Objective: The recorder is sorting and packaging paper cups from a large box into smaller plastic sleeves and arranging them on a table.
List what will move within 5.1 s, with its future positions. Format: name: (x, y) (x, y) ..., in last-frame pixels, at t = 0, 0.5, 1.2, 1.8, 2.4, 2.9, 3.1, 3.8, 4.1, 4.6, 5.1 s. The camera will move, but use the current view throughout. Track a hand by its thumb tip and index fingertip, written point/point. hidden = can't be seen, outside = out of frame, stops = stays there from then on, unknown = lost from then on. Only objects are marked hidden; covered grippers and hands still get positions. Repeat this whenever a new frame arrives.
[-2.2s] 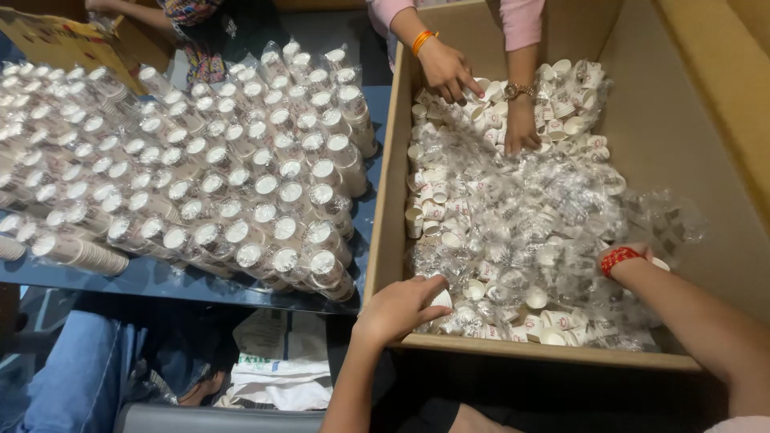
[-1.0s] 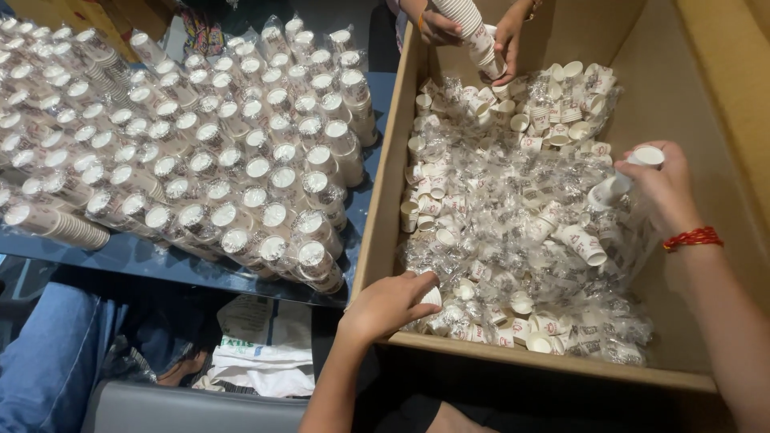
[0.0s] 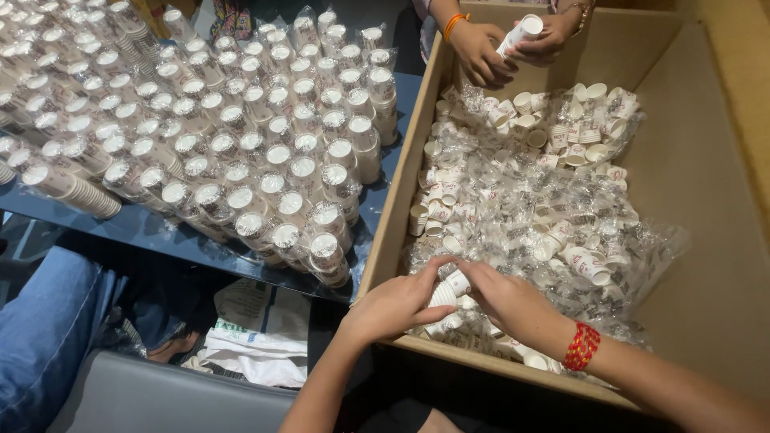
white paper cup: hidden hidden hidden (478, 270) (462, 294) hidden hidden hidden hidden hidden hidden
few nested paper cups: hidden hidden hidden hidden hidden hidden hidden hidden hidden (516, 244) (468, 267)
left hand: (453, 309)/(450, 257) (448, 310)/(453, 274) (446, 311)/(438, 287) (445, 311)/(437, 280) (439, 309)/(427, 275) (438, 313)/(429, 268) (438, 317)/(440, 265) (439, 310)/(434, 285) (438, 311)/(435, 284) (437, 312)/(433, 283) (442, 304)/(441, 258)
right hand: (472, 294)/(462, 265) (458, 314)/(451, 287) (580, 282)/(571, 270) (469, 282)/(466, 254) (455, 306)/(442, 276) (458, 284)/(455, 294) (458, 289)/(449, 304) (570, 286)/(563, 277) (549, 300)/(538, 292) (514, 267)/(509, 246) (481, 274)/(471, 251)

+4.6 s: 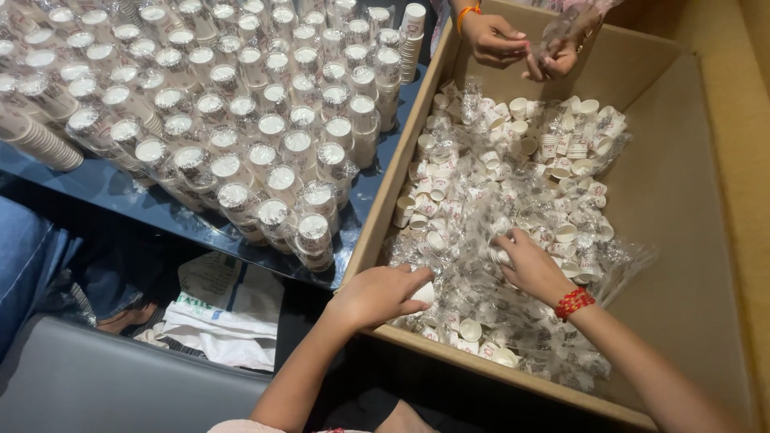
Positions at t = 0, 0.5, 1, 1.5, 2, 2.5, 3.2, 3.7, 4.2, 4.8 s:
tall stack of paper cups: (422, 292) (426, 282) (427, 283) (426, 248) (413, 275) (298, 293) (280, 266) (283, 325) (375, 407) (366, 396)
few nested paper cups: (502, 247) (460, 264) hidden hidden hidden hidden hidden hidden hidden hidden
left hand: (425, 305)/(423, 277) (437, 298)/(439, 252) (432, 294)/(436, 243) (417, 251)/(411, 210) (402, 270)/(417, 265) (305, 292)/(303, 259) (303, 263)/(268, 247) (302, 335)/(287, 302) outside/(354, 388) (303, 240)/(305, 229)
right hand: (498, 269)/(494, 248) (472, 272)/(463, 249) (448, 297)/(437, 270) (464, 268)/(454, 243) (450, 330)/(458, 293) (432, 343)/(416, 321) (339, 411)/(334, 401) (318, 405)/(348, 348) (366, 420)/(384, 359) (341, 422)/(354, 364)

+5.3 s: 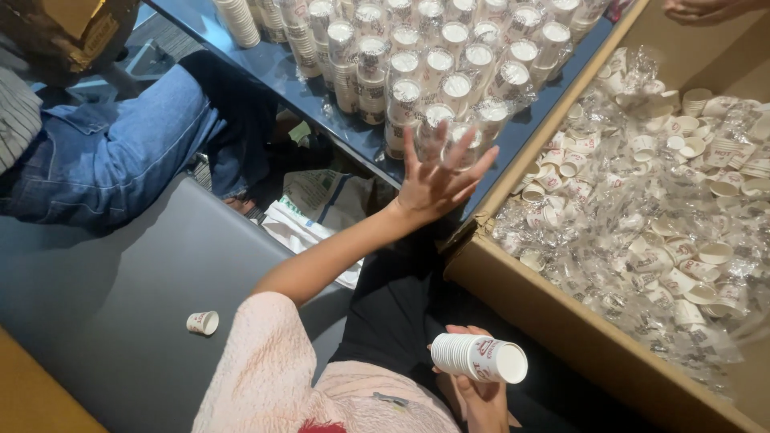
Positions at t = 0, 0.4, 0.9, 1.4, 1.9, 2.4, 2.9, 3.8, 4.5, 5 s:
tall stack of paper cups: (479, 358) (474, 360) (476, 356) (463, 344) (457, 335) (456, 337) (455, 338) (463, 329) (436, 167) (445, 175)
bunch of plastic-wrapped cup stacks: (434, 130) (410, 121) (331, 79) (277, 39) (279, 50) (277, 47) (285, 42) (278, 51) stops
left hand: (483, 169)/(493, 148) (449, 156)/(382, 121) (382, 111)/(303, 82) (341, 87)/(253, 44) (342, 101)/(257, 65) (324, 82)/(266, 66) (331, 79)/(270, 61) (458, 345)/(470, 285) (441, 190)/(423, 155) (413, 246)/(384, 224)
right hand: (457, 371)/(470, 327) (450, 371)/(464, 329) (455, 366)/(469, 327) (444, 355)/(456, 321) (440, 350)/(448, 316) (441, 350)/(452, 316) (437, 351)/(449, 319) (440, 348)/(461, 311) (419, 243)/(444, 204) (460, 383)/(459, 362)

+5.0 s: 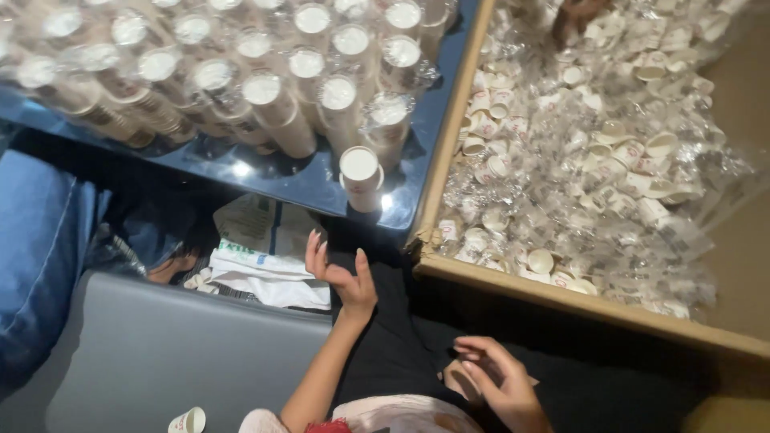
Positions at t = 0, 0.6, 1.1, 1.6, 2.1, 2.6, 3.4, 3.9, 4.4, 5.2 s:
tall stack of paper cups: (361, 179) (361, 179) (361, 179) (361, 179) (361, 179) (361, 179) (356, 176) (371, 199) stops
white paper cup: hidden hidden (491, 176) (481, 157) (514, 149) (492, 287) (351, 160) hidden hidden hidden
left hand: (362, 261)/(321, 253) (371, 250)/(347, 228) (370, 242)/(351, 226) (367, 240)/(350, 226) (330, 269)/(297, 261) (510, 292)/(501, 278) (387, 169)/(334, 133) (362, 260)/(315, 248) (383, 281)/(373, 262) (426, 340)/(430, 311)
right hand: (464, 367)/(456, 346) (541, 156)/(534, 143) (496, 190)/(483, 181) (500, 156)/(490, 144) (543, 145)/(535, 123) (535, 245)/(492, 188) (542, 152)/(512, 149) (534, 152)/(521, 144) (547, 166)/(548, 156) (488, 371)/(493, 380)

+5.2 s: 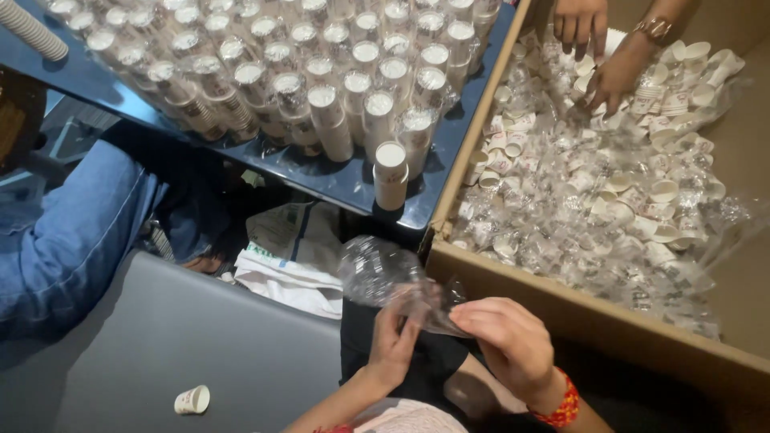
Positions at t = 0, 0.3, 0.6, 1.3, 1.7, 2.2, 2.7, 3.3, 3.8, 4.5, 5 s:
tall stack of paper cups: (390, 176) (390, 176) (390, 176) (390, 176) (390, 176) (390, 176) (390, 176) (390, 176) (375, 179) (351, 241) (382, 357)
clear plastic sleeve: (395, 284) (401, 355) (448, 385) (386, 253) (394, 120) (437, 126) (403, 123) (386, 149) (381, 156) (358, 243) (383, 373)
left hand: (421, 308)/(428, 288) (427, 307)/(444, 304) (434, 321)/(435, 324) (389, 224)/(386, 227) (385, 163)/(388, 164) (384, 155)/(387, 150) (370, 148)/(370, 136) (367, 162)/(367, 150) (359, 176)/(358, 162) (356, 222)/(356, 210) (405, 297)/(400, 279)
right hand: (468, 321)/(469, 318) (453, 344)/(452, 341) (470, 334)/(459, 321) (418, 207)/(421, 205) (426, 168)/(422, 168) (427, 176)/(425, 180) (418, 171)/(420, 169) (410, 176)/(406, 177) (408, 185)/(404, 187) (386, 219)/(386, 217) (428, 312)/(409, 315)

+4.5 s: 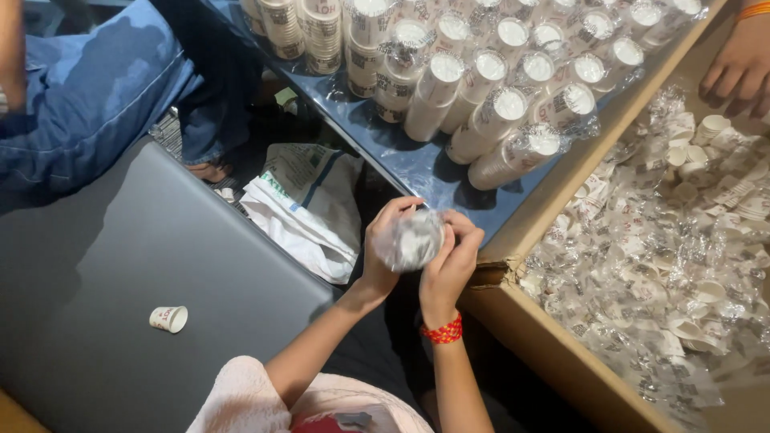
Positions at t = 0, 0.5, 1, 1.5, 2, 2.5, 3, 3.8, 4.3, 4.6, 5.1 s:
tall stack of paper cups: (411, 239) (399, 374) (414, 369) (461, 393) (444, 347) (457, 382) (493, 404) (432, 395) (415, 380) (406, 362) (351, 222)
clear plastic sleeve: (409, 238) (385, 383) (391, 367) (448, 382) (432, 332) (470, 383) (491, 394) (434, 385) (413, 376) (405, 358) (348, 218)
left hand: (416, 215)/(422, 203) (439, 317)/(446, 301) (467, 341)/(476, 315) (483, 372)/(492, 377) (483, 386)/(485, 395) (438, 411)/(479, 361) outside/(504, 357) (455, 391)/(453, 355) (435, 373)/(425, 355) (409, 377)/(417, 337) (380, 224)/(367, 194)
right hand: (449, 227)/(450, 225) (453, 339)/(425, 329) (433, 373)/(439, 362) (450, 404)/(459, 384) (435, 388)/(437, 374) (447, 397)/(461, 393) (487, 430)/(493, 416) (445, 387)/(459, 365) (424, 378)/(436, 360) (401, 381)/(415, 341) (461, 359)/(452, 349)

